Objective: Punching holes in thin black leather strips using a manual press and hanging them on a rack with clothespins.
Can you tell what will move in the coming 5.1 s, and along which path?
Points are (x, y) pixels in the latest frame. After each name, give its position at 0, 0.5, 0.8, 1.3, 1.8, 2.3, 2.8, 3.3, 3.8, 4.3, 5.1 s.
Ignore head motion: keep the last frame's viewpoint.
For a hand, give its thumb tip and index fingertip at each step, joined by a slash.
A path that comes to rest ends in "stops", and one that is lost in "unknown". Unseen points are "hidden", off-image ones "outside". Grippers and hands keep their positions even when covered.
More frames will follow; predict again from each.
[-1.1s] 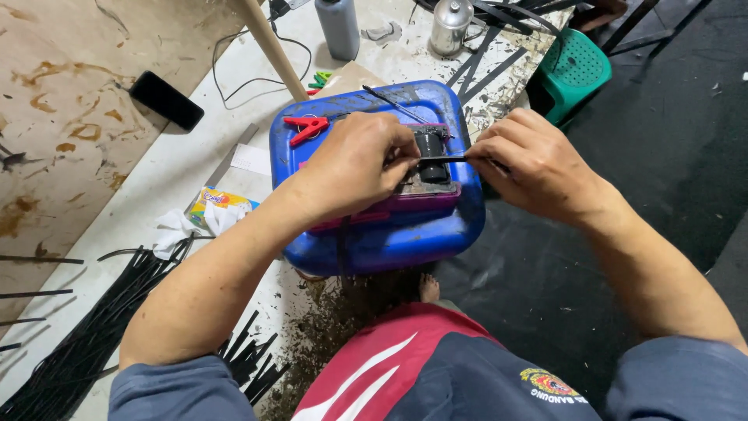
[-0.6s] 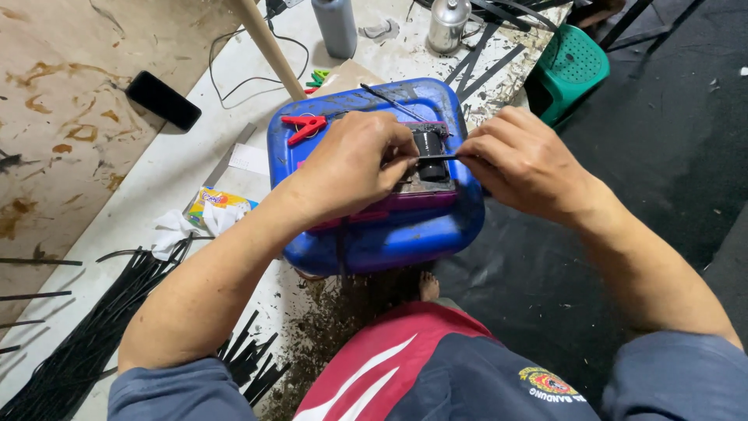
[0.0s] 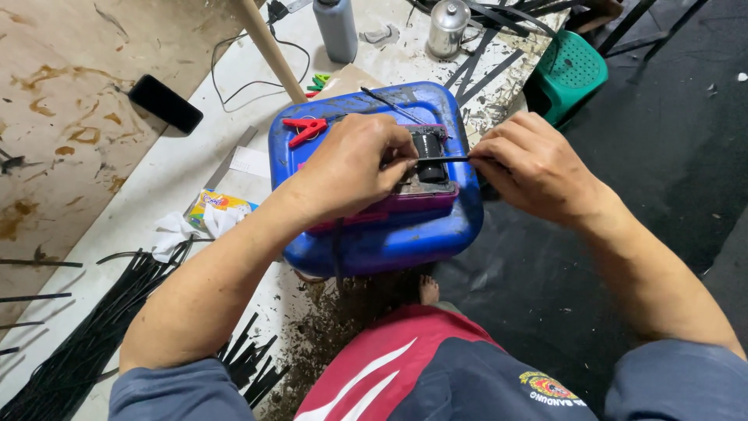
thin black leather strip: (443, 159) (435, 159) (431, 159) (436, 159) (439, 158) (442, 158) (445, 159) (445, 158) (454, 159) (471, 158) (514, 158)
left hand: (407, 163)/(408, 163) (408, 163)/(410, 163) (405, 162)/(407, 162) (406, 163)/(408, 162) (404, 162)/(407, 161) (406, 162)/(407, 160) (407, 162)/(408, 161) (410, 162)/(412, 163) (408, 160)/(412, 165) (428, 155)/(443, 151) (466, 151)/(483, 133)
right hand: (466, 158)/(468, 155) (454, 157)/(456, 154) (446, 156)/(448, 154) (452, 158)/(455, 154) (460, 157)/(463, 154) (468, 157)/(470, 152) (467, 158)/(470, 153) (464, 158)/(470, 155) (477, 157)/(480, 154) (505, 155)/(511, 158) (549, 162)/(556, 160)

